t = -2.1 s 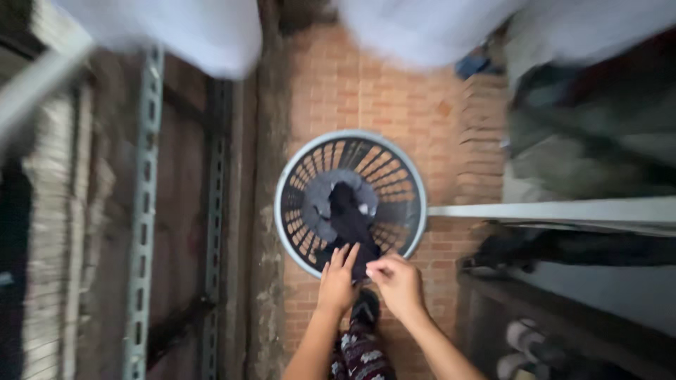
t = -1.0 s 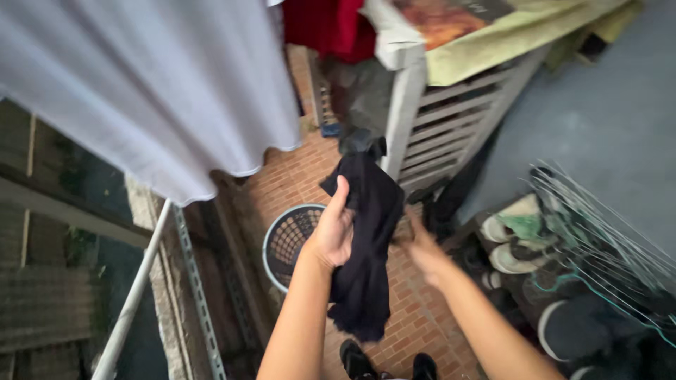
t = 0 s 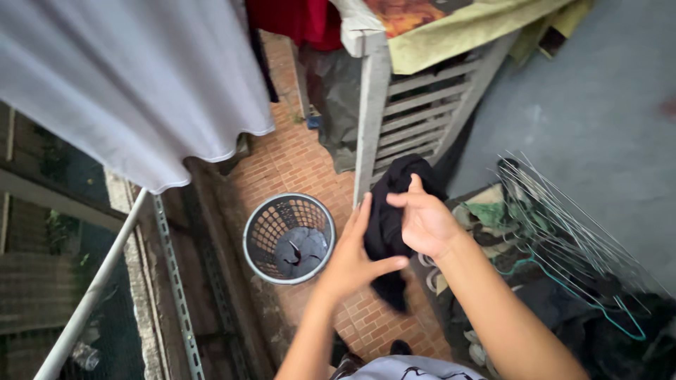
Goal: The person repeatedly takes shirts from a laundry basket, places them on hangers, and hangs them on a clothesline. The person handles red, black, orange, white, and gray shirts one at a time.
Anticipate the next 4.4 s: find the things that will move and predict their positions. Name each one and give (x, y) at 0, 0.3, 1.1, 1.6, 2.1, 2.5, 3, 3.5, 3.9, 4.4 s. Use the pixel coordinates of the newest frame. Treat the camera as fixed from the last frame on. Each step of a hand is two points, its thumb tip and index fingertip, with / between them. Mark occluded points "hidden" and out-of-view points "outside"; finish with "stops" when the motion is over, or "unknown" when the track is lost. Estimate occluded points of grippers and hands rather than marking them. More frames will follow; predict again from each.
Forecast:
black T-shirt: (389, 227) (382, 218) (368, 232) (411, 272) (384, 245) (363, 254) (368, 238) (333, 236) (335, 225) (341, 222)
left hand: (392, 260)/(362, 197) (352, 235)/(344, 221) (379, 247)/(371, 257) (393, 246)/(387, 229) (372, 235)/(357, 225) (359, 238)/(348, 229) (349, 222)/(333, 215) (332, 177)/(319, 186) (329, 168)/(316, 179) (332, 175)/(317, 188)
right hand: (397, 197)/(400, 166) (408, 210)/(405, 179) (393, 218)/(386, 220) (401, 237)/(382, 229) (431, 208)/(426, 193) (379, 233)/(374, 227) (419, 208)/(415, 195) (473, 201)/(465, 195) (468, 205)/(466, 193) (485, 202)/(475, 192)

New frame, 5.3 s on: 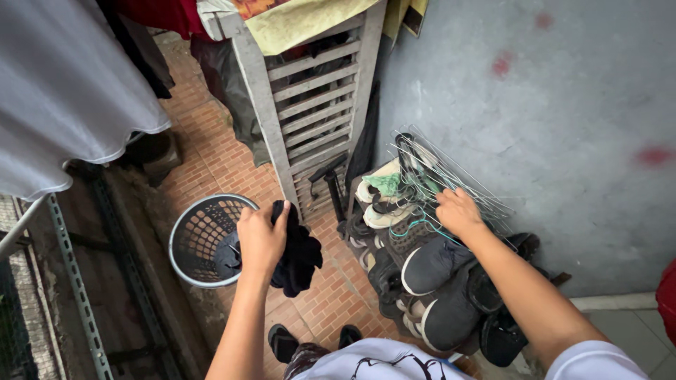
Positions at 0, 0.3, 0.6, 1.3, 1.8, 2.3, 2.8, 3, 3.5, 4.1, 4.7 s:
black T-shirt: (296, 253) (299, 250) (302, 244) (279, 261) (250, 253) (246, 262) (286, 250) (287, 244) (283, 257) (288, 269) (266, 245)
wire hanger: hidden (453, 207) (393, 160) (329, 136) (353, 164) (312, 149) (306, 201) (291, 201) (264, 223) (242, 242) (216, 253)
left hand: (288, 204)/(273, 219) (286, 199)/(278, 205) (288, 186)/(282, 196) (295, 186)/(296, 203) (219, 180)/(235, 205) (245, 187)/(263, 199) (221, 234)/(217, 241) (237, 254)/(224, 244) (251, 252)/(230, 229) (258, 227)/(249, 245) (212, 219)/(209, 245)
right hand: (443, 213)/(447, 215) (447, 200)/(448, 201) (439, 126)/(429, 130) (374, 139)/(361, 165) (366, 127)/(361, 151) (346, 143)/(339, 164) (306, 162)/(328, 176) (294, 150)/(320, 166) (254, 212)/(276, 209) (299, 208)/(312, 210) (341, 185)/(338, 178)

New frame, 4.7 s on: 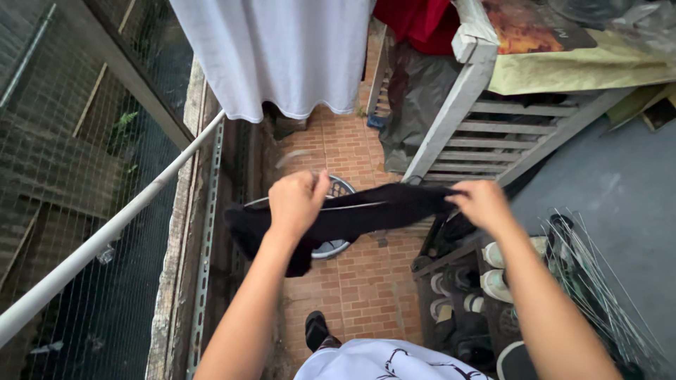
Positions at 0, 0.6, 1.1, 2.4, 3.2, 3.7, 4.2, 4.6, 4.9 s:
black T-shirt: (354, 218) (377, 238) (367, 217) (397, 203) (364, 153) (342, 179) (348, 209) (378, 210) (449, 237)
wire hanger: (317, 203) (359, 195) (406, 165) (389, 148) (315, 76) (282, 83) (345, 140) (415, 127) (505, 109)
left hand: (330, 172)/(314, 192) (312, 211)/(307, 189) (274, 209)/(276, 209) (337, 161)/(311, 129) (245, 86)/(237, 104) (230, 120)/(220, 135) (281, 125)/(269, 136) (338, 109)/(308, 119) (368, 123)/(351, 98)
right hand: (446, 201)/(445, 193) (430, 193)/(407, 196) (485, 169)/(462, 163) (468, 163)/(447, 157) (424, 245)/(423, 233) (484, 245)/(468, 243) (479, 227)/(509, 208) (534, 172)/(538, 155) outside

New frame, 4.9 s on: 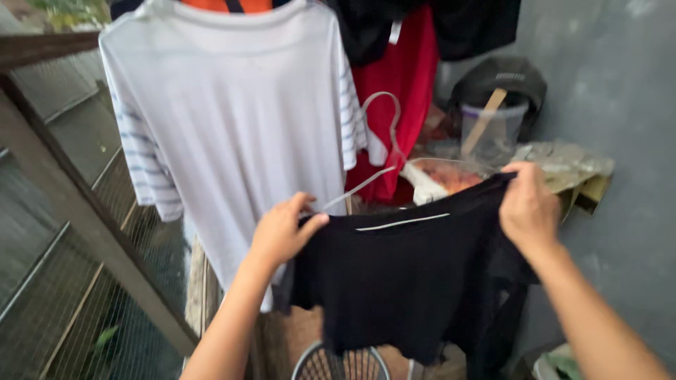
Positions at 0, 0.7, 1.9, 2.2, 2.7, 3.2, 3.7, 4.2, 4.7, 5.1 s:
black T-shirt: (407, 277) (428, 135) (389, 68) (394, 67) (385, 77) (372, 91) stops
wire hanger: (401, 185) outside outside outside hidden hidden hidden hidden hidden hidden
wire hanger: hidden hidden hidden hidden hidden hidden hidden hidden (556, 319) (426, 299)
left hand: (325, 216)/(311, 206) (271, 3)/outside outside outside unknown
right hand: (515, 181)/(511, 169) outside outside outside unknown

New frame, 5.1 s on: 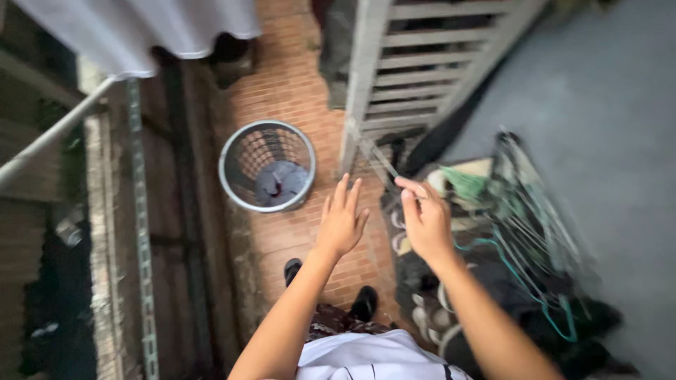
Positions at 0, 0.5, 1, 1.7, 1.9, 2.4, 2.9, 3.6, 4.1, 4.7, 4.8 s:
gray polo shirt: (280, 183) (280, 183) (280, 183) (280, 183) (326, 235) (331, 229) (302, 203) (236, 205) (278, 176) (292, 199) (277, 213)
wire hanger: (382, 160) (370, 209) (368, 214) (401, 226) (405, 226) (402, 233) (383, 113) (202, 1) outside (367, 86) (451, 79)
left hand: (367, 213)/(357, 180) (294, 260)/(275, 237) (307, 277)/(294, 249) (308, 259)/(303, 254) (313, 254)/(307, 252) (317, 253)/(320, 249) (293, 161)/(301, 165) (266, 127)/(223, 90) (277, 141)/(238, 99) (275, 145)/(274, 131) (282, 142)/(278, 134)
right hand: (406, 193)/(399, 182) (384, 229)/(381, 217) (360, 248)/(349, 229) (388, 278)/(379, 248) (392, 279)/(383, 250) (367, 251)/(365, 227) (350, 178)/(354, 150) (230, 90)/(238, 84) (247, 71)/(266, 71) (397, 78)/(398, 84) (443, 44)/(425, 73)

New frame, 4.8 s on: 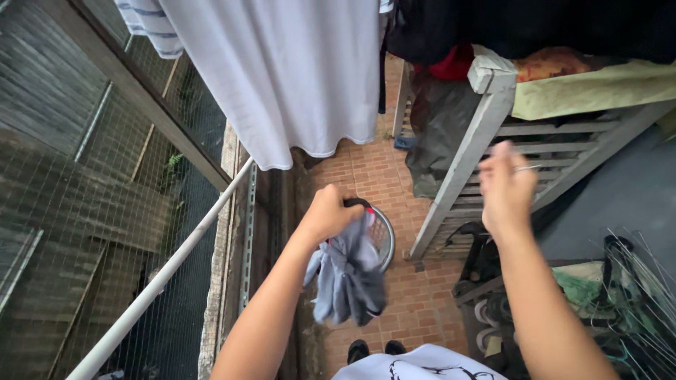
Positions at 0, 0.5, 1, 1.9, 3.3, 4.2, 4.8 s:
gray polo shirt: (349, 269) (354, 253) (361, 229) (369, 248) (346, 253) (449, 218) (450, 193)
wire hanger: (507, 171) (421, 133) (425, 184) (364, 185) (327, 207) (554, 121) (574, 102)
left hand: (358, 211)/(354, 203) (382, 184)/(365, 197) (301, 172)/(307, 199) (381, 190)/(356, 210) (348, 205)/(332, 217) (279, 256)/(286, 258) (293, 221)/(295, 225)
right hand: (499, 145)/(483, 165) (450, 152)/(457, 185) (423, 169)/(434, 186) (392, 140)/(379, 161) (440, 240)/(433, 225) (574, 158)/(570, 139) (585, 140)/(583, 128)

